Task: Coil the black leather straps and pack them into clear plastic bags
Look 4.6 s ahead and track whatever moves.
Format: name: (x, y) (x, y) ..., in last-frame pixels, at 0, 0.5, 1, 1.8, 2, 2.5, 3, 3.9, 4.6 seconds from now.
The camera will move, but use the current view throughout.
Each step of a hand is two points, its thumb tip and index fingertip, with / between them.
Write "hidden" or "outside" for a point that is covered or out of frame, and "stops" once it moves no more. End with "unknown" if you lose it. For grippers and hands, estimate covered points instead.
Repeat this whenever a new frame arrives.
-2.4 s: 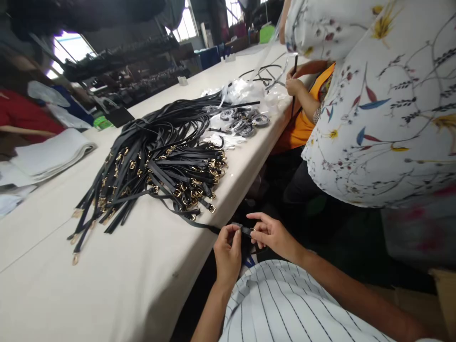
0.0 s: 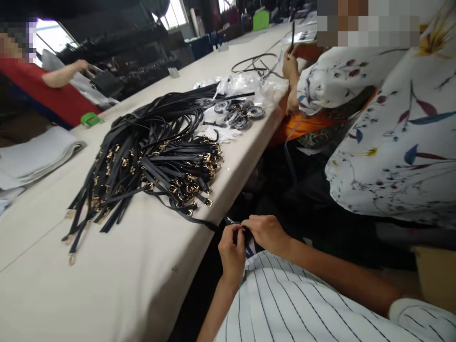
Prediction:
black leather strap with gold clasps: (244, 231) (238, 232) (243, 215) (230, 180) (232, 168) (239, 133) (257, 145) (235, 89) (213, 25)
long clear plastic sleeve: (232, 223) (228, 222) (238, 217) (223, 212) (228, 200) (223, 189) (228, 180) (225, 156) (226, 143)
left hand: (241, 231)/(243, 229) (222, 217)/(222, 219) (235, 217)/(235, 217) (218, 173)/(217, 174) (211, 160)/(208, 160) (199, 129)/(202, 129) (216, 116)/(222, 114) (203, 114)/(216, 111) outside
right hand: (249, 226)/(244, 230) (255, 253)/(242, 240) (239, 214)/(235, 200) (240, 184)/(232, 165) (246, 170)/(229, 152) (260, 138)/(240, 112) (242, 127)/(230, 110) (290, 85)/(252, 58) unknown

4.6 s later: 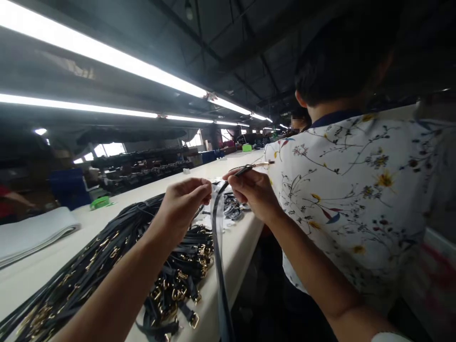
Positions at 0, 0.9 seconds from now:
black leather strap with gold clasps: (217, 204) (215, 231)
long clear plastic sleeve: (219, 247) (215, 260)
right hand: (227, 179)/(223, 180) (209, 185)/(214, 191)

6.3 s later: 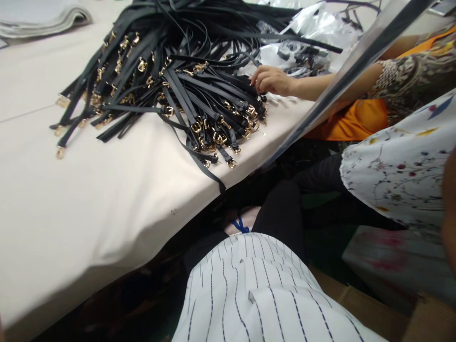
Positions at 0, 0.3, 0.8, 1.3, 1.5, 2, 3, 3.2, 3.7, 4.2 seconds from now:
black leather strap with gold clasps: hidden hidden (249, 186) (250, 178) (238, 170) (245, 178) (256, 222) (254, 212) (249, 114) (256, 167)
long clear plastic sleeve: hidden hidden (249, 186) (248, 177) (238, 170) (245, 178) (256, 222) (254, 212) (247, 107) (257, 170)

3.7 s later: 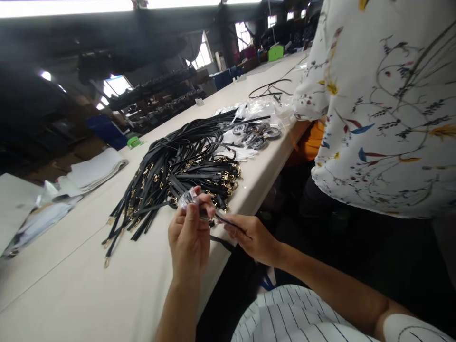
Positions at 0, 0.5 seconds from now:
black leather strap with gold clasps: (199, 206) (221, 227)
long clear plastic sleeve: (197, 204) (222, 229)
left hand: (194, 205)/(196, 192) (217, 226)/(220, 212)
right hand: (225, 233)/(217, 229) (237, 239)/(240, 240)

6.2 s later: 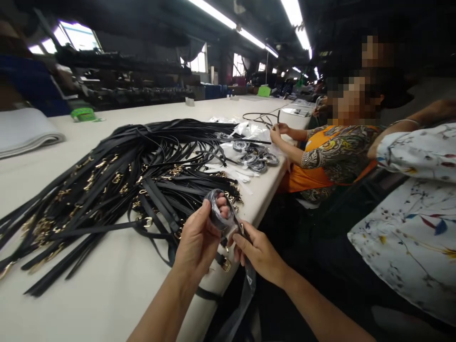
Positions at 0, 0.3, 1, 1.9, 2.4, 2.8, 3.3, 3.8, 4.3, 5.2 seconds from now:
black leather strap with gold clasps: (223, 215) (222, 214) (217, 214) (230, 215) (239, 224) (243, 229) (239, 228) (257, 229) (256, 239) (226, 219)
long clear plastic sleeve: (224, 218) (222, 214) (217, 214) (230, 215) (239, 224) (243, 229) (239, 228) (257, 229) (256, 239) (226, 219)
left hand: (211, 201)/(219, 195) (214, 202)/(226, 199) (219, 210)/(225, 202) (235, 226)/(236, 223) (242, 241)/(248, 231) (248, 242)/(252, 238) (247, 240)/(245, 232) (269, 248)/(265, 253) (263, 249)/(263, 258) (226, 211)/(230, 210)
right hand: (234, 233)/(228, 225) (244, 222)/(239, 213) (236, 236)/(226, 224) (245, 232)/(240, 248) (253, 237)/(252, 244) (257, 236)/(258, 237) (256, 231)/(249, 228) (275, 224)/(260, 210) (271, 218)/(258, 216) (229, 229)/(219, 226)

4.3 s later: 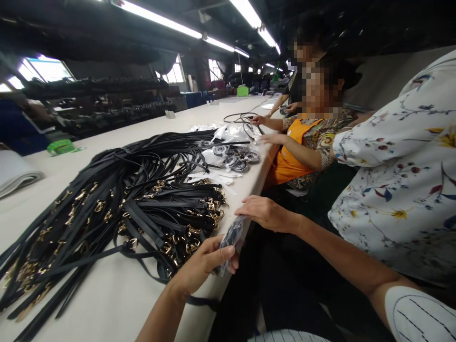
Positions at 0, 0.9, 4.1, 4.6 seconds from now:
black leather strap with gold clasps: (231, 239) (204, 226) hidden hidden
long clear plastic sleeve: (231, 239) (204, 226) hidden hidden
left hand: (236, 247)/(240, 256) (200, 219)/(208, 217) unknown
right hand: (245, 217)/(234, 217) (207, 236)/(201, 234) (218, 184)/(223, 184) (221, 176)/(223, 178)

